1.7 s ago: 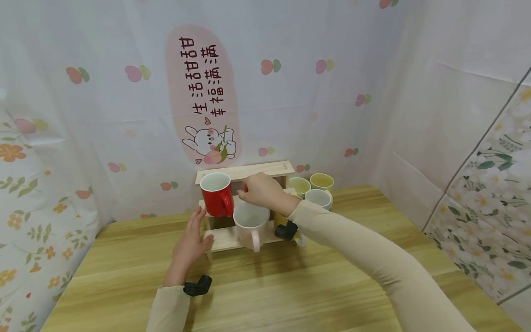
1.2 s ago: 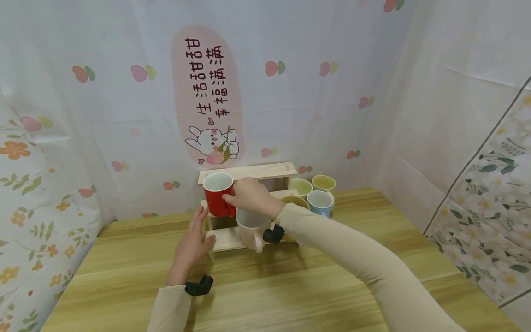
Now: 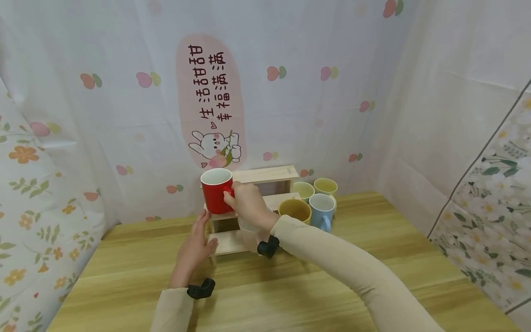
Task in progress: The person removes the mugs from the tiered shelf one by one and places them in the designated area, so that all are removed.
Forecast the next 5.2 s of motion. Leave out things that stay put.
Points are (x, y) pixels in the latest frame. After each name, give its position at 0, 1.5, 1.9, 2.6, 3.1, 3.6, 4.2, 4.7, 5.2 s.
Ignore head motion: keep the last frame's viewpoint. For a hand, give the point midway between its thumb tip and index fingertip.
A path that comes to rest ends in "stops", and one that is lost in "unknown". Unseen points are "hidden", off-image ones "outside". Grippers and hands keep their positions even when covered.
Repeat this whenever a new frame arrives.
red mug: (217, 191) (305, 174) (329, 177) (357, 193) (353, 204) (351, 209) stops
right hand: (231, 197) (322, 181) (346, 188) (372, 203) (368, 213) (363, 218) (358, 223) (357, 220) (355, 220)

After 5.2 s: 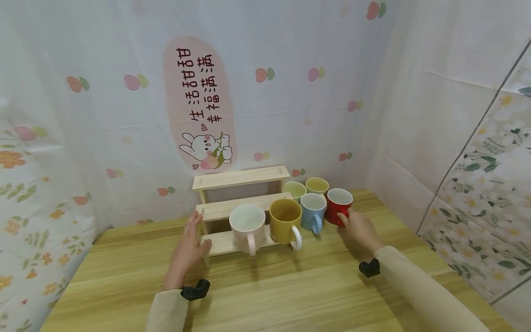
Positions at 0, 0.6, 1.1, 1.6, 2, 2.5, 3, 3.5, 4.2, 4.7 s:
mustard yellow mug with white handle: (285, 221) (285, 221) (285, 221) (285, 221) (285, 221) (285, 220) (299, 223) (312, 226) (317, 225) (320, 230)
right hand: (346, 218) (350, 217) (335, 218) (311, 229) (299, 237) (300, 236) (318, 237) (330, 237) (337, 238) (339, 243)

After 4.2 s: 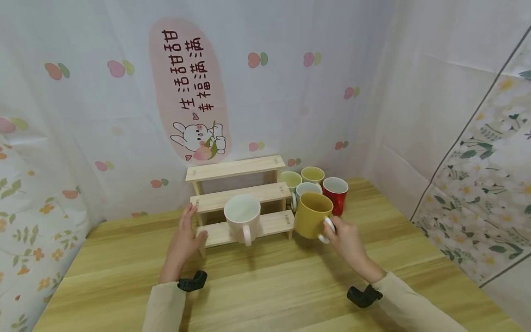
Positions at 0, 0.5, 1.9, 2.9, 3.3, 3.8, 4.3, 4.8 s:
right hand: (332, 228) (334, 233) (323, 238) (309, 230) (280, 232) (256, 237) (261, 236) (267, 231)

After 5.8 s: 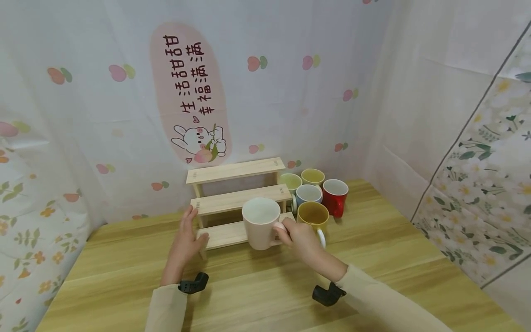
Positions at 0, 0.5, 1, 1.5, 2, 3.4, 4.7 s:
pale pink mug: (261, 223) (288, 214) (316, 206) (337, 202) (355, 204) (347, 218) (344, 219)
right hand: (283, 233) (310, 227) (338, 221) (359, 217) (379, 222) (365, 228) (360, 235)

